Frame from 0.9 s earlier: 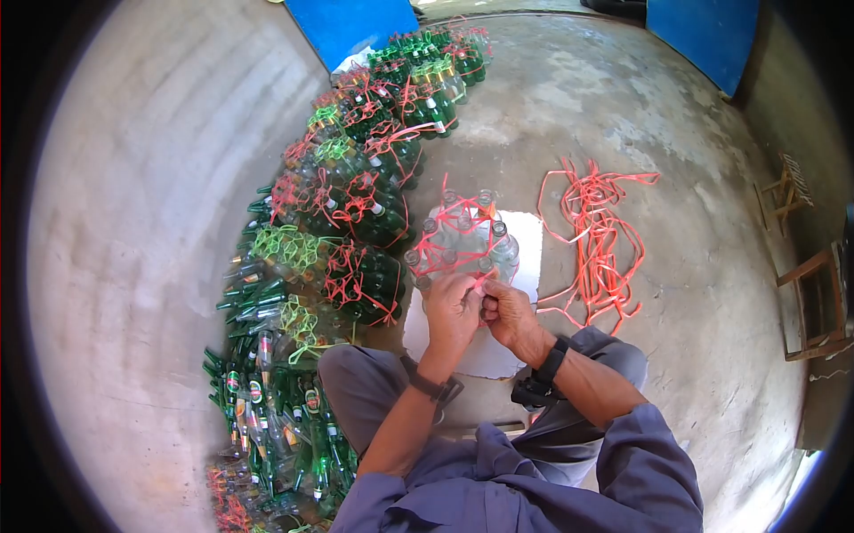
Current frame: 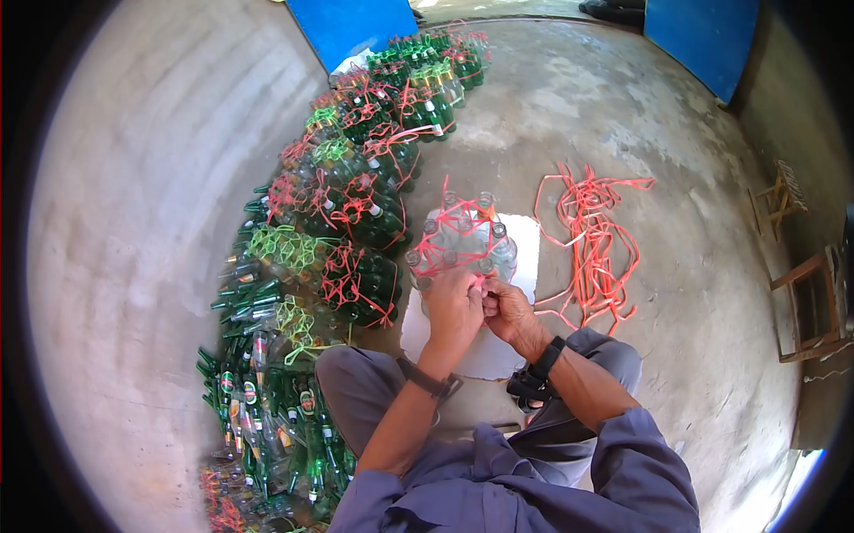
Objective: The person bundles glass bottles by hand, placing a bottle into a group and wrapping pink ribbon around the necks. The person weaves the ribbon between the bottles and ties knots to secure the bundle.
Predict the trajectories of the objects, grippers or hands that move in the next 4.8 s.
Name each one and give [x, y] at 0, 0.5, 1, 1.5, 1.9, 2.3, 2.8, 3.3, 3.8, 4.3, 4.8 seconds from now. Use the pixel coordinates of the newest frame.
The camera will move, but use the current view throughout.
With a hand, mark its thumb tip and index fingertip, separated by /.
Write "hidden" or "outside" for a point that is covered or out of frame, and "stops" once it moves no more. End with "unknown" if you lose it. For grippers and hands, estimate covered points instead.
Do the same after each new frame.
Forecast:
pink ribbon strand: [479, 285] [478, 282] [481, 280] [481, 282] [481, 284] [481, 281] [480, 283] [479, 286] [478, 304] stops
right hand: [482, 283]/[489, 282] [481, 284]/[487, 285] [482, 282]/[485, 288] [483, 281]/[484, 287] [484, 280]/[484, 287] [483, 281]/[485, 287] [481, 286]/[481, 294] [482, 285]/[483, 290] [477, 300]/[481, 310] [475, 290]/[479, 297] [473, 293]/[476, 301]

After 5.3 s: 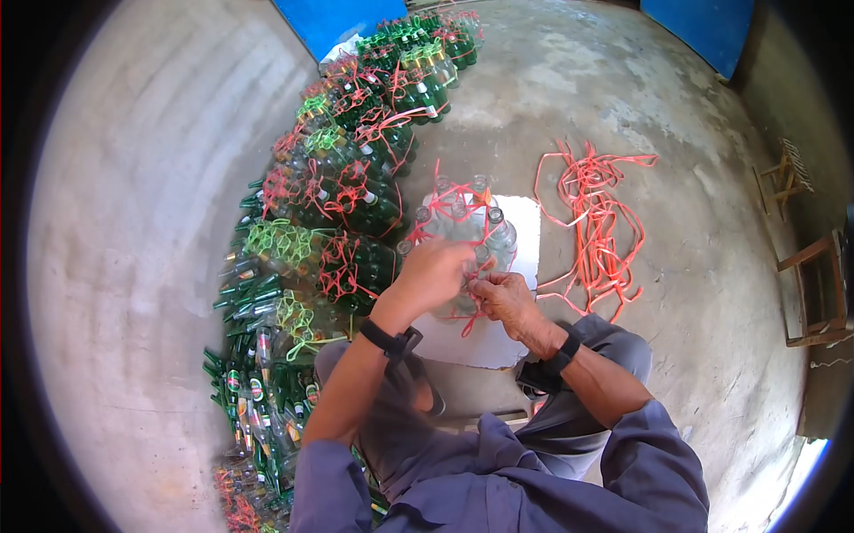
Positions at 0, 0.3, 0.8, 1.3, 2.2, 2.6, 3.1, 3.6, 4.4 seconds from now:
pink ribbon strand: [475, 288] [475, 287] [471, 289] [475, 287] [470, 288] [469, 290] [456, 295] [468, 301] [483, 307]
left hand: [459, 264]/[466, 257] [459, 266]/[470, 261] [455, 264]/[468, 257] [457, 263]/[469, 256] [463, 261]/[468, 249] [463, 259]/[469, 246] [442, 333]/[444, 319] [364, 429]/[364, 426] [400, 456]/[405, 460]
right hand: [469, 284]/[473, 292] [472, 285]/[473, 295] [467, 296]/[471, 307] [474, 286]/[476, 299] [466, 297]/[469, 307] [467, 299]/[467, 301] [466, 298]/[482, 298] [465, 303]/[486, 300] [479, 356]/[495, 349]

